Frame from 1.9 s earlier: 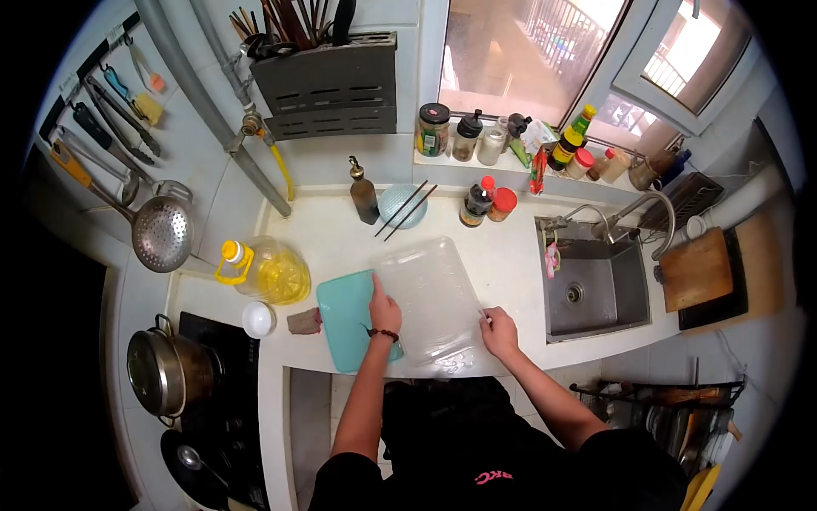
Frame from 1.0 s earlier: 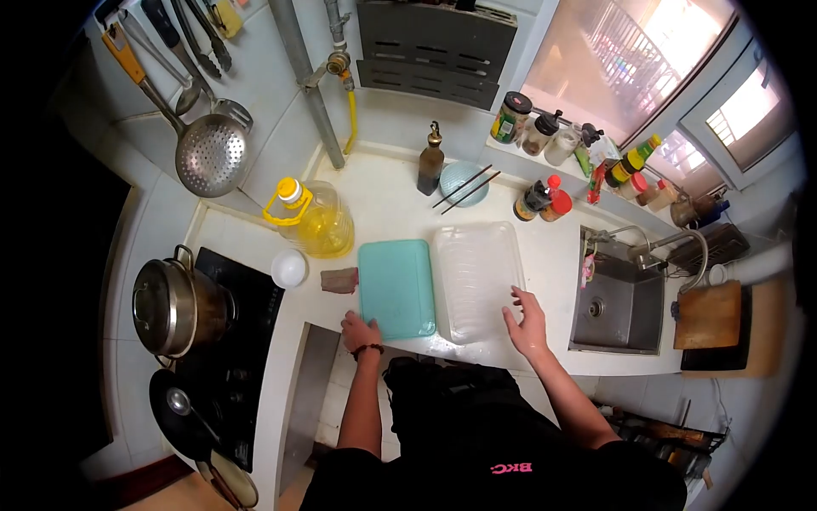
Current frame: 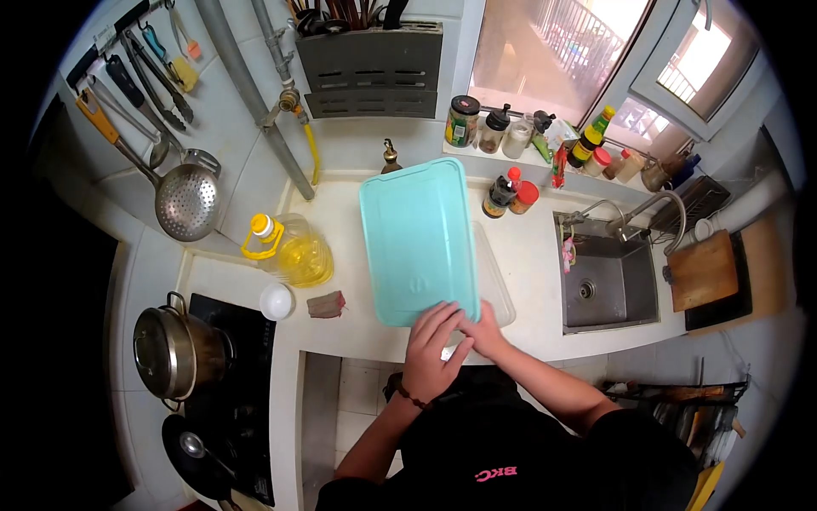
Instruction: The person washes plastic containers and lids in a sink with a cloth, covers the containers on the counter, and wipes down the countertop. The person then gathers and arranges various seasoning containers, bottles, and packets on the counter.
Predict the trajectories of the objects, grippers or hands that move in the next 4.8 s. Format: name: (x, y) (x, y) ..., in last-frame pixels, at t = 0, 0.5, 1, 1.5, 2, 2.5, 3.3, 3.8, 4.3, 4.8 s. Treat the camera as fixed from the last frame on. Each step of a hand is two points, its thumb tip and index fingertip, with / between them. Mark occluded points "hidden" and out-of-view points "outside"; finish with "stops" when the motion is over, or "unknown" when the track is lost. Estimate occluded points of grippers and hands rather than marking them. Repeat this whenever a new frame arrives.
teal plastic lid: (419, 243) (455, 274) (461, 284) (459, 283) (459, 283) (463, 282) stops
left hand: (458, 330)/(451, 309) (426, 306)/(419, 296) (440, 319)/(423, 303) (444, 273)/(421, 246) (445, 259)/(426, 233) (451, 254)/(427, 229) (458, 253)/(447, 227) (476, 316)/(447, 286) (475, 310)/(442, 284) (479, 312)/(441, 283)
right hand: (454, 318)/(446, 299) (501, 304)/(499, 288) (511, 305)/(514, 296) (468, 261)/(479, 232) (465, 257)/(477, 230) (465, 249)/(479, 221) (500, 284)/(508, 263) (469, 239)/(477, 211) stops

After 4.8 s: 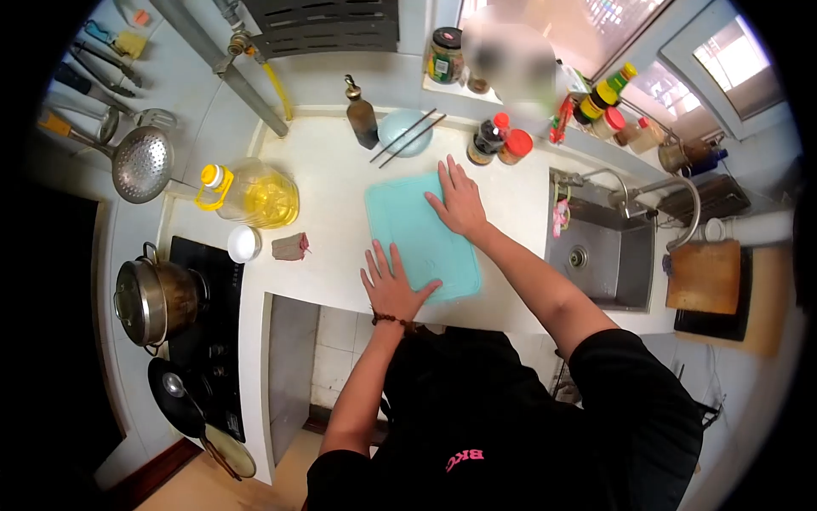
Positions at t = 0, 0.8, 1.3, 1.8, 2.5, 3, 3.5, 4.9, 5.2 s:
clear plastic container: hidden hidden hidden (441, 232) (445, 161) (403, 260) (402, 222) hidden hidden
teal plastic lid: (423, 239) (429, 239) (423, 238) (415, 247) (451, 248) (392, 357) (378, 325) (538, 251) (541, 249)
left hand: (435, 276)/(392, 240) (413, 257)/(376, 233) (383, 237)/(367, 226) (383, 247)/(388, 250) (400, 293)/(385, 246) (359, 282)/(362, 225) (357, 258)/(371, 207) (504, 246)/(489, 236) (509, 250)/(486, 234)
right hand: (431, 195)/(445, 161) (459, 240)/(476, 209) (461, 231)/(469, 212) (460, 252)/(465, 239) (531, 279)/(516, 222) (499, 314)/(518, 247) (497, 305)/(534, 222) (572, 268)/(551, 259) (572, 267)/(555, 253)

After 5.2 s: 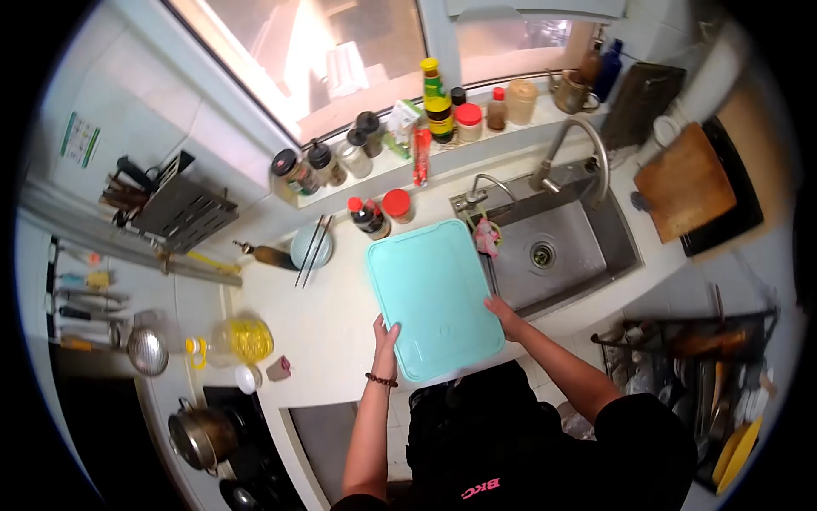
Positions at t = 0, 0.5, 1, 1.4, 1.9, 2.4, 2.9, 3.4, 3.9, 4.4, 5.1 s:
teal plastic lid: (435, 300) (423, 276) (418, 262) stops
pink-gray cloth: (278, 369) (278, 369) (278, 369) (285, 368) (322, 347) (332, 329) (354, 287) (383, 334) (492, 320) (351, 367) (532, 310)
left hand: (393, 322)/(386, 309) (389, 291)/(394, 286) (377, 279)/(376, 273) (286, 367)/(265, 363) (297, 342)/(303, 344) (341, 333)/(323, 318) (362, 297)/(353, 277) (396, 344)/(384, 324) (505, 332)/(506, 311) (364, 372)/(356, 360) (543, 319)/(545, 299)
right hand: (482, 298)/(469, 287) (461, 272)/(455, 265) (463, 249)/(455, 254) (511, 298)/(514, 301) (458, 370)/(458, 365) (471, 386)/(472, 381) (434, 424)/(438, 421) (441, 427)/(445, 424) (532, 424)/(533, 421) (531, 411)/(532, 408) (560, 408)/(560, 404)

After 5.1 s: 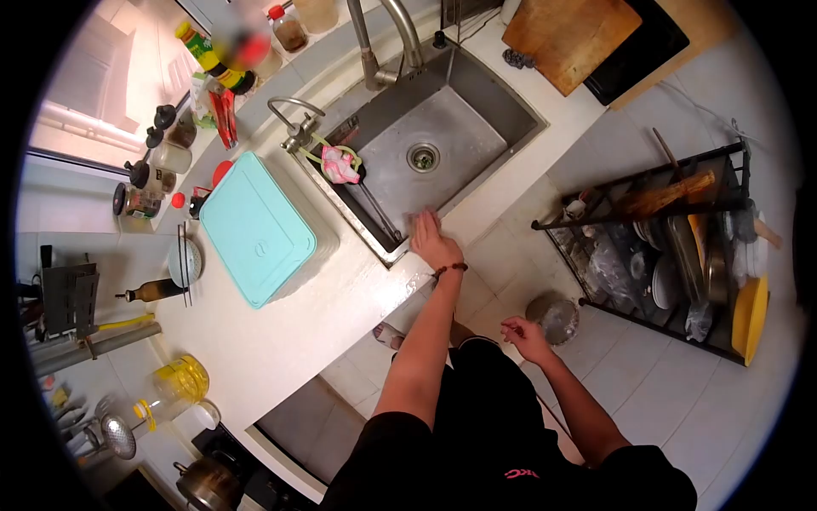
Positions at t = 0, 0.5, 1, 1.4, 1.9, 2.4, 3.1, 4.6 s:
pink-gray cloth: (424, 224) (390, 285) (469, 191) (569, 141) (500, 130) (485, 175) (477, 199) (460, 228)
left hand: (434, 230)/(425, 205) (359, 296)/(381, 282) (389, 294)/(393, 294) (442, 264)/(379, 249) (443, 264)/(378, 250) stops
right hand: (505, 327)/(504, 322) (386, 315)/(368, 298) (476, 175)/(470, 169) (566, 142)/(566, 127) (521, 109)/(517, 107) (486, 172)/(478, 163) (472, 206)/(471, 203) (457, 229)/(451, 226)

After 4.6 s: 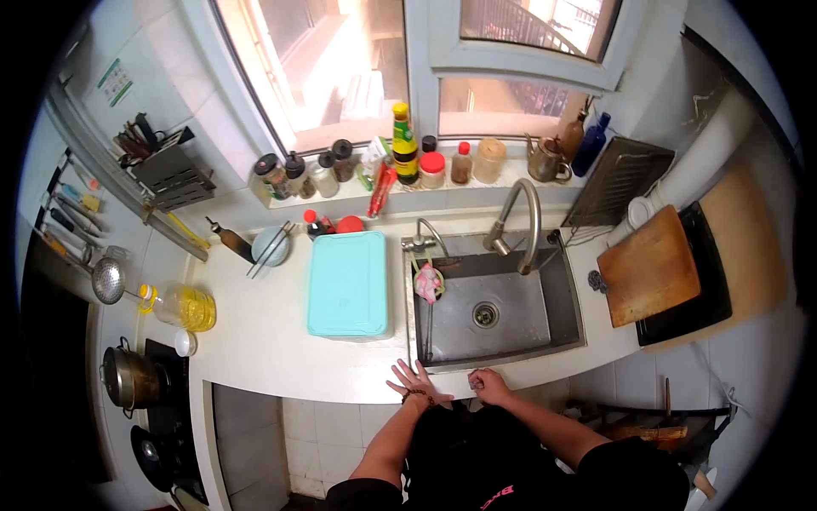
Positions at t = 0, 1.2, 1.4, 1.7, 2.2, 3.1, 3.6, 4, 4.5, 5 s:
pink-gray cloth: (476, 382) (395, 364) stops
black-lidded jar of brown spice: (299, 175) (299, 175) (299, 175) (299, 175) (299, 175) (307, 180) (305, 182) (269, 242) (273, 330) (270, 323)
left hand: (453, 395)/(415, 359) (361, 378)/(358, 375) (347, 393)/(346, 390) (333, 389)/(334, 387) (269, 324)/(273, 322) (255, 301)/(260, 301) (276, 231)/(275, 225) (255, 245)/(240, 222) (267, 327)/(255, 310) (261, 332)/(239, 302)
right hand: (475, 382)/(472, 378) (430, 358)/(428, 353) (420, 342)/(417, 340) (393, 334)/(391, 333) (277, 224)/(286, 210) (283, 174)/(279, 147) (284, 177)/(286, 160) (240, 235)/(236, 216) (258, 328)/(249, 309) (275, 272)/(284, 255)

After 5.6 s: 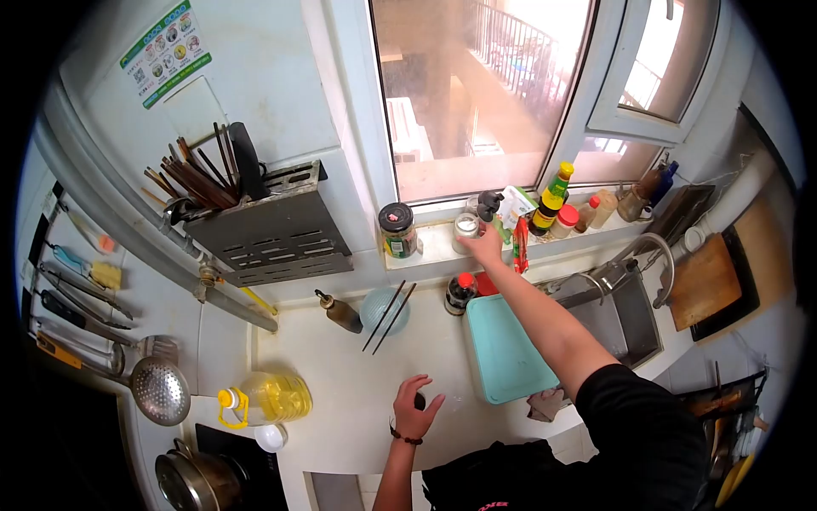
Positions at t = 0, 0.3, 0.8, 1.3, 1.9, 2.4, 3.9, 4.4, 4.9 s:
glass jar of white seasoning: (466, 231) (465, 230) (390, 374) (381, 389) stops
black-lidded glass seasoning jar: (486, 204) (486, 204) (486, 204) (486, 204) (486, 204) (481, 212) (365, 436) stops
left hand: (441, 394)/(429, 379) (400, 394)/(391, 387) (400, 387)/(374, 365) (388, 398)/(367, 385) (367, 405)/(350, 398) (411, 384)/(405, 381) (370, 439)/(349, 428) (373, 440)/(346, 433) (393, 474)/(384, 471)
right hand: (456, 236)/(475, 219) (455, 234)/(467, 217) (389, 385)/(392, 360) (389, 400)/(380, 384) (466, 251)/(473, 243) (467, 217)/(484, 210) (384, 437)/(369, 416) (512, 239)/(514, 231) (515, 201)/(518, 206)

